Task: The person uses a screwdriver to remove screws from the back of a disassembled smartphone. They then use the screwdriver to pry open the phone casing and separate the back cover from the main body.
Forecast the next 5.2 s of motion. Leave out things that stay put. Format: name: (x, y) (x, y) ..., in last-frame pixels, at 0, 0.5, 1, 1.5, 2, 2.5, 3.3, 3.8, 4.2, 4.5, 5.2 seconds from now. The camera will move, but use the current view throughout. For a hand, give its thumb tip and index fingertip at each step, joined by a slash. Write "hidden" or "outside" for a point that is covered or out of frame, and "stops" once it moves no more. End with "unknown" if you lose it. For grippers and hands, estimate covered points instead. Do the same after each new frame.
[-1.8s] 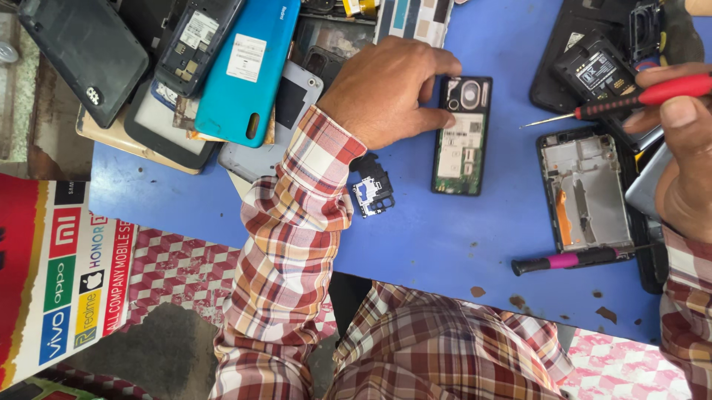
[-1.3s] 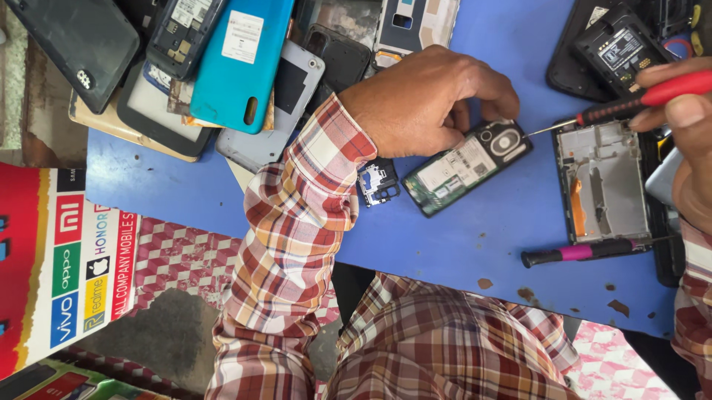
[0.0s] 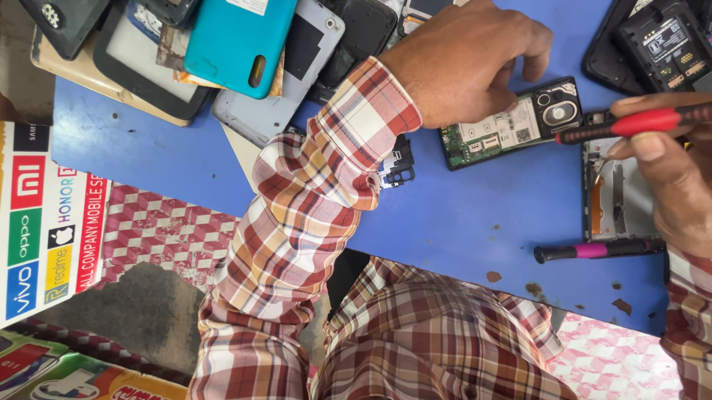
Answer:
small black phone with exposed circuit board: (511, 124) (513, 124) (515, 126) (512, 128) (531, 110) (526, 133) stops
red and black screwdriver: (629, 126) (616, 130) (614, 135) (623, 135) (642, 121) (703, 86) (701, 75) (699, 91) (691, 94) (686, 100) (699, 115)
left hand: (506, 97)/(521, 77) (510, 102)/(523, 76) (514, 100)/(529, 72) (523, 101)/(533, 72) (515, 75)/(551, 54) (558, 140)/(560, 104) (563, 117)/(548, 101) (553, 114)/(533, 104) (553, 115)/(535, 103) (552, 112)/(536, 102) (556, 115)/(541, 102)
right hand: (640, 137)/(631, 117) (626, 144)/(628, 115) (621, 145)/(612, 130) (640, 147)/(629, 128) (685, 132)/(664, 122) outside/(701, 94) outside outside outside/(711, 106) outside/(710, 107) outside

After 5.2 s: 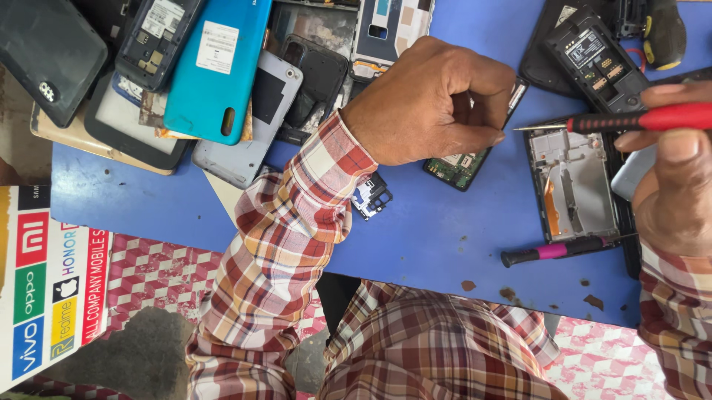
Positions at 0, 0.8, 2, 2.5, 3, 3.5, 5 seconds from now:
red and black screwdriver: (632, 121) (626, 130) (621, 155) (639, 143) (633, 142) (632, 143) (628, 131)
left hand: (500, 136)/(484, 126) (506, 140)/(489, 130) (514, 140)/(493, 128) (511, 139)/(490, 125) (508, 139)/(492, 127) (506, 141)/(491, 126) (490, 133)/(479, 123)
right hand: (684, 147)/(659, 118) (673, 161)/(651, 129) (613, 160)/(625, 144) (641, 155)/(638, 150) (627, 151)/(627, 148) (625, 153)/(629, 151) (624, 141)/(635, 132)

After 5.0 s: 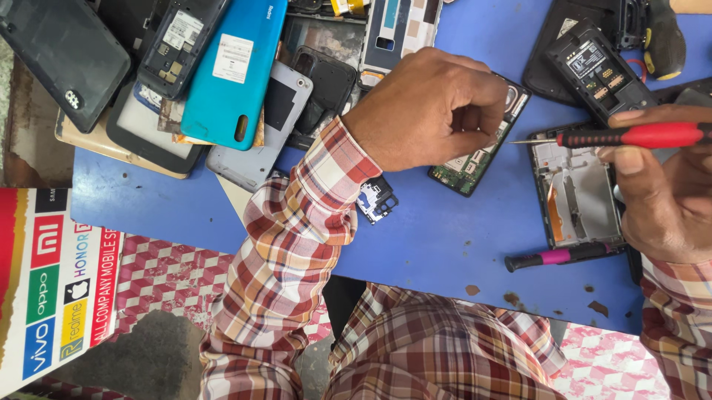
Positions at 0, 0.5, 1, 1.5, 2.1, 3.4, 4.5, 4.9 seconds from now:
red and black screwdriver: (629, 137) (619, 137) (616, 150) (621, 147) (624, 143) (634, 141) (650, 138) (649, 139)
left hand: (489, 140)/(478, 130) (500, 151)/(484, 139) (499, 151)/(486, 136) (502, 148)/(493, 137) (500, 149)/(490, 138) (506, 151)/(490, 134) (515, 153)/(509, 140) (517, 154)/(510, 142)
right hand: (625, 147)/(635, 138) (612, 147)/(625, 140) (606, 158)/(615, 144) (611, 158)/(621, 146) (615, 152)/(623, 145) (624, 148)/(636, 147) (650, 155)/(661, 142) (651, 153)/(661, 143)

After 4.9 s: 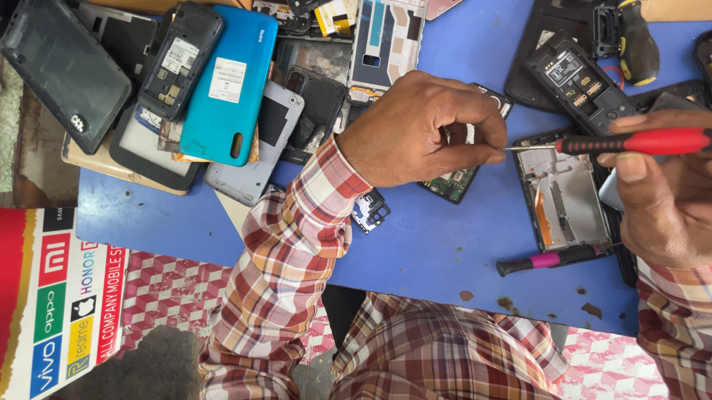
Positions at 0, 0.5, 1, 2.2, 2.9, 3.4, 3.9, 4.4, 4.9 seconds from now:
red and black screwdriver: (627, 142) (624, 145) (621, 145) (629, 151) (621, 157) (627, 140) (545, 155) (522, 155) (532, 129)
left hand: (501, 159)/(494, 148) (499, 158)/(490, 148) (499, 157)/(487, 149) (504, 163)/(487, 149) (503, 163)/(485, 149) (481, 133)/(466, 117) (366, 235)/(340, 224) (399, 231)/(387, 220) (425, 162)/(427, 148)
right hand: (629, 155)/(640, 145) (624, 159)/(632, 146) (613, 155)/(620, 148) (618, 159)/(628, 152) (610, 166)/(622, 153) (610, 148)/(624, 139) (535, 170)/(591, 94) (522, 168)/(563, 95) (532, 145)/(576, 75)

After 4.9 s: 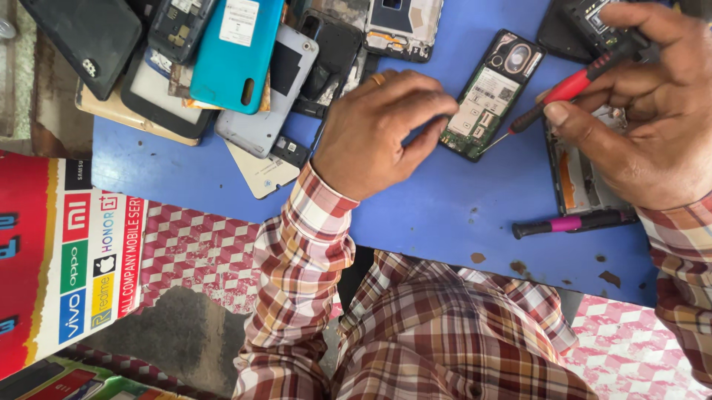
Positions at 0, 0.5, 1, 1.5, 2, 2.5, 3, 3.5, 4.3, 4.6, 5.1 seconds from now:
small black phone with exposed circuit board: (492, 96) (500, 99) (491, 91) (490, 92) (488, 94) (484, 95) (481, 92) (481, 113) (480, 111) (483, 110) (489, 108)
red and black screwdriver: (565, 89) (632, 53) (621, 67) (628, 68) (635, 62) (631, 64) (643, 57) (612, 73) (581, 84) (580, 90) (589, 100)
left hand: (449, 120)/(453, 103) (487, 171)/(485, 76) (451, 157)/(452, 58) (444, 149)/(448, 58) (439, 145)/(445, 52) (440, 147)/(443, 52) (435, 146)/(441, 50) (466, 166)/(459, 113) (469, 169)/(466, 151) (466, 165)/(461, 150) (469, 152)/(466, 140)
right hand: (564, 108)/(622, 25) (635, 76)/(636, 79) (638, 72)/(630, 86) (655, 70)/(638, 98) (662, 76)/(643, 86) (644, 73)/(633, 85) (665, 79)/(656, 81) (606, 86)/(614, 73) (582, 98)/(649, 10) (579, 105)/(651, 19) (575, 117)/(674, 37)

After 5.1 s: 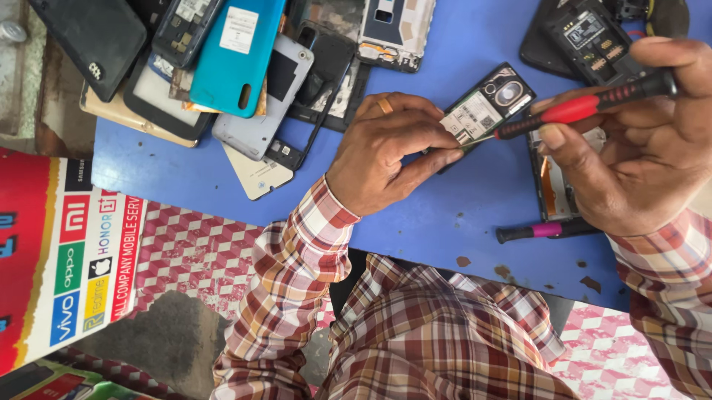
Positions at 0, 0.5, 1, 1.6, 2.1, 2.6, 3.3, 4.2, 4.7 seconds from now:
red and black screwdriver: (567, 111) (596, 102) (597, 123) (569, 132) (568, 122) (563, 117) (556, 120) (551, 122) (534, 119)
left hand: (457, 158)/(454, 147) (465, 179)/(456, 105) (449, 175)/(469, 108) (460, 178)/(480, 97) (460, 179)/(484, 105) (461, 177)/(481, 102) (459, 177)/(468, 94) stops
right hand: (556, 127)/(641, 54) (577, 119)/(589, 103) (588, 139)/(600, 129) (557, 151)/(627, 79) (553, 142)/(578, 105) (549, 136)/(621, 50) (543, 143)/(610, 61) (539, 145)/(610, 53) (521, 138)/(592, 62)

